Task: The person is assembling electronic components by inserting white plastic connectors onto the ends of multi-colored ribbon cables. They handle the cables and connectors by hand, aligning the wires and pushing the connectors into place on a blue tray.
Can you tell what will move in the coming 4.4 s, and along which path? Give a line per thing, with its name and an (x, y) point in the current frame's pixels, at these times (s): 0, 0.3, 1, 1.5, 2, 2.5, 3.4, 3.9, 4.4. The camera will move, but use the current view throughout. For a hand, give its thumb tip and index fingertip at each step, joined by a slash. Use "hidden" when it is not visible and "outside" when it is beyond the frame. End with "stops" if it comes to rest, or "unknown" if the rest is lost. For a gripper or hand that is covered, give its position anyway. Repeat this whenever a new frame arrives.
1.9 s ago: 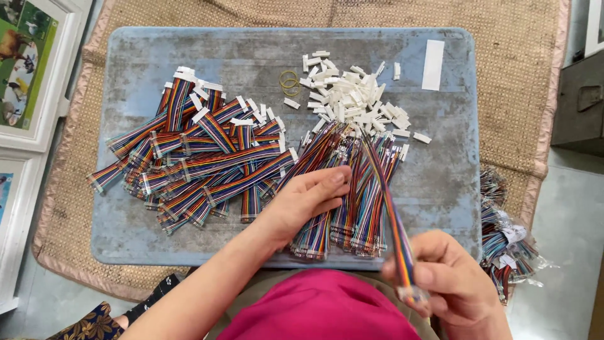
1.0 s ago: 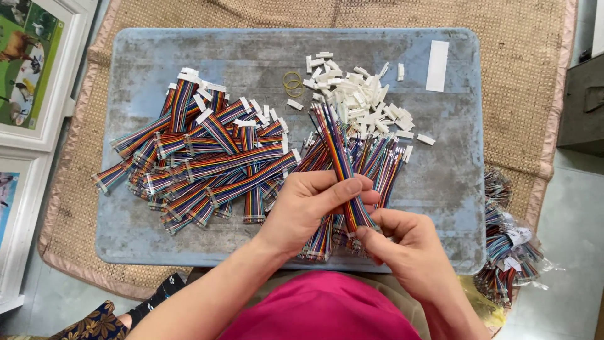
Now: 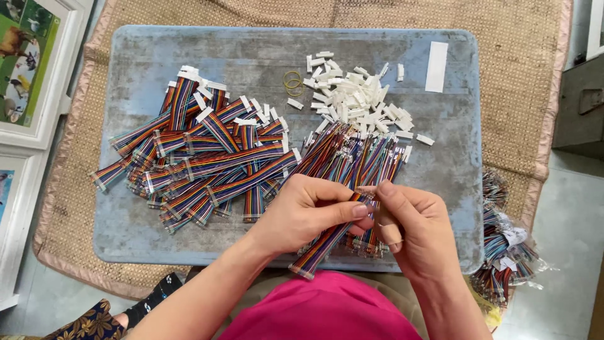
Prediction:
rainbow ribbon cable: (332, 233) (329, 233) (326, 236) (322, 239) (316, 216) (306, 238) (296, 243) stops
white plastic connector: hidden hidden hidden hidden (378, 214) (356, 219) (357, 233) stops
left hand: (366, 212)/(368, 221) (364, 210)/(363, 222) (362, 214)/(363, 222) (361, 216)/(332, 231) (347, 199)/(355, 206) (347, 234)/(353, 241) (340, 244)/(340, 253) (341, 239)/(336, 250) (341, 244)/(336, 250)
right hand: (384, 186)/(359, 193) (381, 190)/(363, 198) (380, 193)/(354, 197) (381, 197)/(347, 217) (386, 200)/(370, 168) (362, 222)/(351, 209) (362, 238)/(352, 226) stops

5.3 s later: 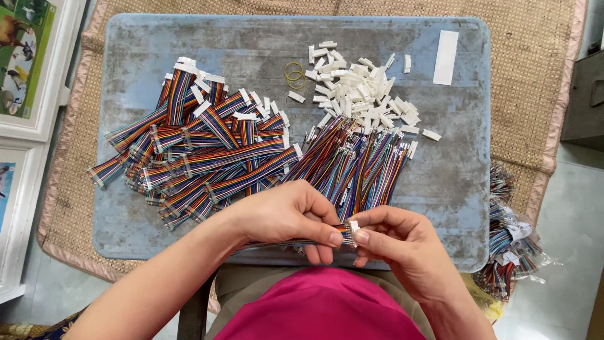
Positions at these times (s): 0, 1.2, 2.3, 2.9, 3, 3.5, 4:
rainbow ribbon cable: (293, 243) (293, 246) (289, 246) (292, 242) (293, 239) (303, 223) (300, 228)
white plastic connector: (354, 231) (355, 236) (351, 231) (344, 235) (346, 232) (344, 221) (341, 223)
left hand: (341, 242)/(335, 249) (343, 246)/(343, 251) (341, 241)/(335, 252) (332, 243)/(315, 257) (333, 239)/(317, 253) (329, 228)/(313, 241) (326, 229)/(313, 241)
right hand: (356, 237)/(351, 227) (360, 238)/(351, 227) (352, 238)/(352, 227) (343, 242)/(341, 233) (343, 238)/(342, 229) (343, 225)/(344, 219) (343, 229)/(344, 220)

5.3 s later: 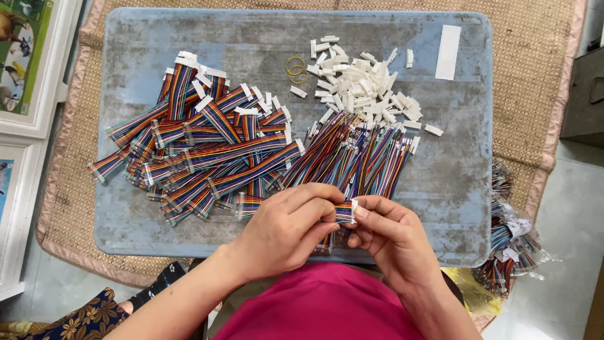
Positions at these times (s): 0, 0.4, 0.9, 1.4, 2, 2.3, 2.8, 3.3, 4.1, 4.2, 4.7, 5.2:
rainbow ribbon cable: (294, 209) (295, 213) (294, 215) (245, 162) (212, 140) stops
white plastic connector: (355, 211) (346, 210) (342, 212) (299, 160) (250, 101) stops
handful of white connectors: hidden hidden hidden hidden (361, 79) (367, 81) (436, 87) (442, 142) (457, 296) (423, 259) (399, 256) (448, 224)
rainbow ribbon cable: hidden hidden hidden hidden hidden hidden hidden hidden (419, 221) (388, 196) (362, 190) (359, 246)
left hand: (334, 220)/(326, 223) (332, 223)/(323, 224) (327, 220)/(325, 223) (277, 155)/(276, 155) (259, 160)/(256, 142) (289, 176)/(295, 170) (374, 255)/(387, 220) (361, 185)/(363, 177) (344, 179)/(369, 182) (384, 253)/(403, 243) (379, 208)/(386, 210) (407, 220)/(398, 239)
right hand: (357, 213)/(351, 206) (349, 214)/(345, 206) (346, 216)/(342, 209) (364, 187)/(352, 178) (332, 73)/(333, 65) (345, 46)/(345, 55) (457, 58)/(446, 61) (435, 182)/(398, 192) (429, 308)/(428, 326) (383, 252)/(378, 261) (364, 251)/(368, 268) (406, 205)/(390, 192)

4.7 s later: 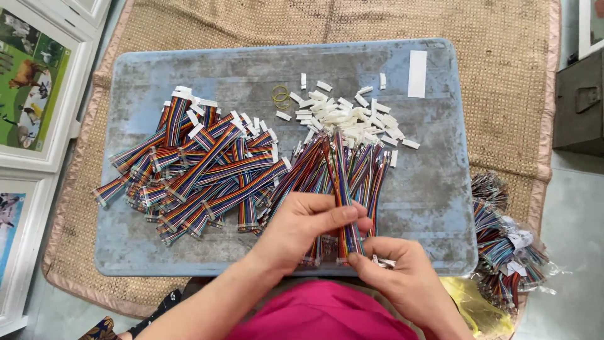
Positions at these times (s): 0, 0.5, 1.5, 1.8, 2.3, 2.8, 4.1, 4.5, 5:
handful of white connectors: (383, 262) (423, 226) (409, 228) (403, 225) (386, 249) (401, 237) (393, 236) (379, 246) (371, 237)
rainbow ribbon cable: (343, 198) (339, 250) (329, 256) (327, 255) (324, 255) (318, 254) (314, 260) (317, 243) (302, 257)
left hand: (356, 213)/(364, 215) (380, 221)/(374, 241) (363, 233)/(367, 245) (360, 234)/(363, 246) (356, 235)/(360, 245) (354, 230)/(356, 238) (349, 234)/(352, 243) (347, 229)/(352, 232) (336, 239)/(342, 246)
right hand: (350, 258)/(355, 275) (382, 209)/(369, 199) (374, 210)/(353, 216) (370, 209)/(358, 220) (366, 213)/(354, 221) (374, 215)/(350, 211) (353, 216)/(344, 221) (360, 213)/(351, 234) (356, 220)/(350, 200)

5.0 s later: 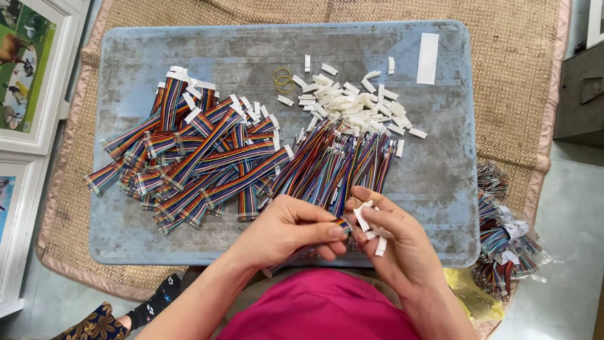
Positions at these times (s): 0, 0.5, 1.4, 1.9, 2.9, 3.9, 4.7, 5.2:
rainbow ribbon cable: (305, 250) (306, 254) (306, 254) (305, 249) (291, 247) (288, 248) (301, 238) (288, 251)
white plastic connector: hidden (355, 215) (340, 226) (343, 230) (352, 233) (345, 233) (344, 231) (340, 234)
left hand: (341, 233)/(346, 239) (335, 243)/(342, 247) (333, 243)/(343, 244) (342, 248)/(343, 257) (336, 245)/(331, 256) (337, 244)/(325, 257) (331, 236)/(316, 249) (327, 242)/(324, 259)
right hand: (361, 212)/(354, 190) (361, 216)/(354, 201) (344, 230)/(337, 224) (349, 240)/(337, 230) (357, 240)/(346, 227) (347, 238)/(346, 231) (347, 236)/(347, 230) (342, 239)/(341, 234)

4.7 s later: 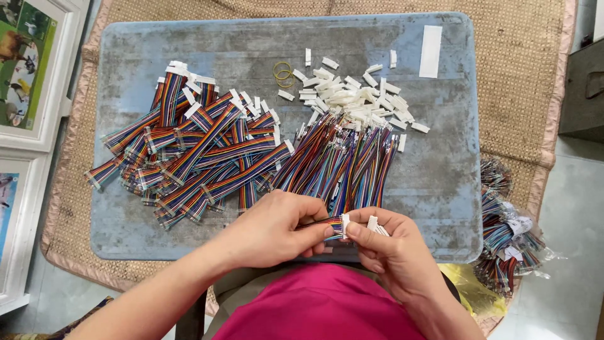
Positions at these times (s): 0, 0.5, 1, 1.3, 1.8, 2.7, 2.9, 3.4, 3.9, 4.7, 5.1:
handful of white connectors: (377, 227) (374, 231) (372, 228) (376, 218) (374, 219) (373, 221) (369, 222) (374, 208) (368, 217) (369, 215) hidden
rainbow ribbon cable: (302, 231) (289, 245) (300, 228) (290, 211) (288, 209) (291, 213) (292, 218) (247, 195) (285, 210) (283, 209) (221, 165)
white plastic connector: (345, 225) (341, 228) (340, 222) (347, 212) (345, 214) (343, 216) (339, 214) (294, 182) (339, 206) (340, 203) (270, 134)
left hand: (331, 230)/(317, 242) (328, 235)/(325, 252) (332, 225)/(311, 242) (337, 222)/(328, 209) (330, 218)/(322, 220) (331, 226)/(321, 218) (331, 221)/(310, 233) (287, 191)/(281, 202) (325, 212)/(313, 215) (324, 212)/(314, 215) (258, 147)/(261, 148)
right hand: (348, 229)/(348, 224) (343, 233)/(342, 228) (340, 226)/(339, 223) (350, 217)/(348, 210) (348, 218)/(346, 212) (347, 220)/(344, 213) (342, 217)/(341, 212) (354, 202)/(344, 203) (341, 211)/(338, 222) (341, 206)/(339, 215) (372, 173)/(351, 180)

